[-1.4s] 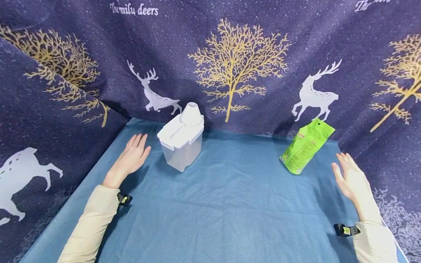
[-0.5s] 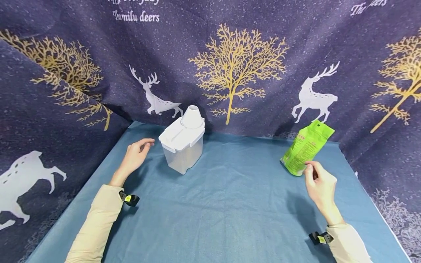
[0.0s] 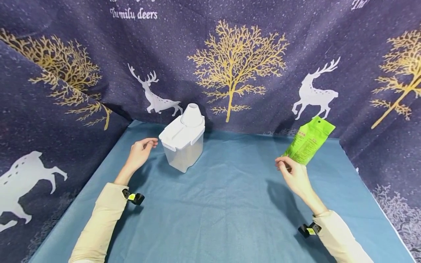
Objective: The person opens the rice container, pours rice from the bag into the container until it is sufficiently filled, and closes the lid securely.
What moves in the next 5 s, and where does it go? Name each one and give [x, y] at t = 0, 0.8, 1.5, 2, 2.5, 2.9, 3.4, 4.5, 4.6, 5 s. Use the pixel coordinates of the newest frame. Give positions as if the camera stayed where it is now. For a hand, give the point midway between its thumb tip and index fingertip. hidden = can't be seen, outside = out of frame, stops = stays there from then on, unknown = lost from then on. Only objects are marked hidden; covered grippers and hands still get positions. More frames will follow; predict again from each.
left hand: [153, 140] [154, 134] [157, 130] [160, 128] [165, 129] [169, 128] [170, 126] stops
right hand: [278, 161] [252, 156] [234, 151] [220, 148] [209, 139] [203, 133] [200, 132] stops

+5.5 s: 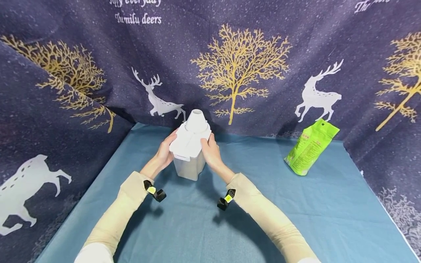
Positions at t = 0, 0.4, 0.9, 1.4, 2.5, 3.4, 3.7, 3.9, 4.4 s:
white plastic rice container with lid: [190, 147] [191, 147] [191, 148] [193, 149] [200, 153] [204, 157] [205, 158] [206, 159] [210, 160]
left hand: [177, 132] [178, 133] [178, 133] [180, 135] [185, 140] [190, 145] [191, 144] [191, 142] [195, 144]
right hand: [204, 134] [205, 135] [205, 135] [209, 135] [215, 139] [219, 143] [221, 144] [222, 144] [223, 146]

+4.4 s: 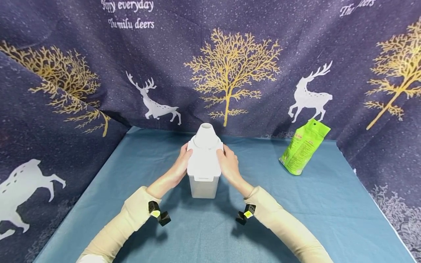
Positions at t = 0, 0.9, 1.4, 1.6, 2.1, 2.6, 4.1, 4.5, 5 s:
white plastic rice container with lid: [205, 161] [211, 165] [214, 166] [215, 166] [217, 167] [219, 168] [229, 172] [233, 174] [237, 175]
left hand: [190, 146] [195, 148] [198, 149] [199, 149] [201, 149] [203, 150] [214, 155] [215, 156] [220, 157]
right hand: [218, 148] [224, 149] [228, 150] [229, 151] [230, 153] [232, 153] [244, 157] [247, 158] [251, 160]

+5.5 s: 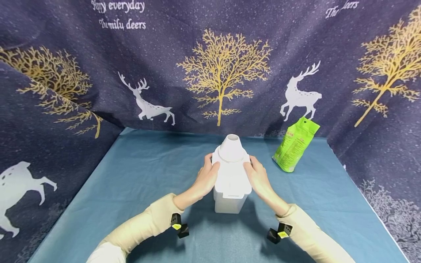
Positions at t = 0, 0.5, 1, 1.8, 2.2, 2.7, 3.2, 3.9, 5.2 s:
left hand: [215, 157] [214, 155] [211, 157] [212, 156] [212, 157] [213, 155] [213, 152] [216, 149] [218, 147]

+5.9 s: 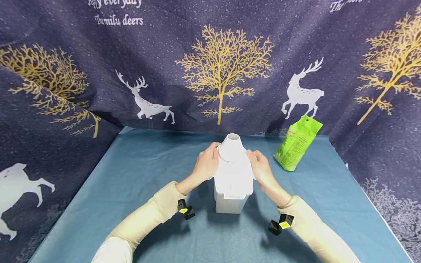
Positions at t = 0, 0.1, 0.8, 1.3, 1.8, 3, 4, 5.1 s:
left hand: [219, 146] [219, 146] [218, 146] [216, 149] [226, 165] [235, 176] [232, 175] [222, 170]
right hand: [248, 156] [248, 156] [248, 156] [248, 149] [239, 138] [241, 141] [243, 140] [254, 146]

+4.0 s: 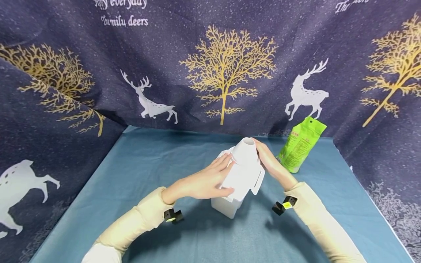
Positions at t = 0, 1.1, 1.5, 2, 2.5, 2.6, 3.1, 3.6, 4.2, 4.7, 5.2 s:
left hand: [234, 176] [225, 170] [222, 165] [220, 159] [216, 155] [214, 155] [212, 150] [212, 150] [211, 150] [211, 152] [207, 156]
right hand: [246, 141] [256, 147] [261, 151] [265, 154] [266, 157] [266, 157] [266, 161] [265, 163] [265, 161] [265, 157] [262, 152]

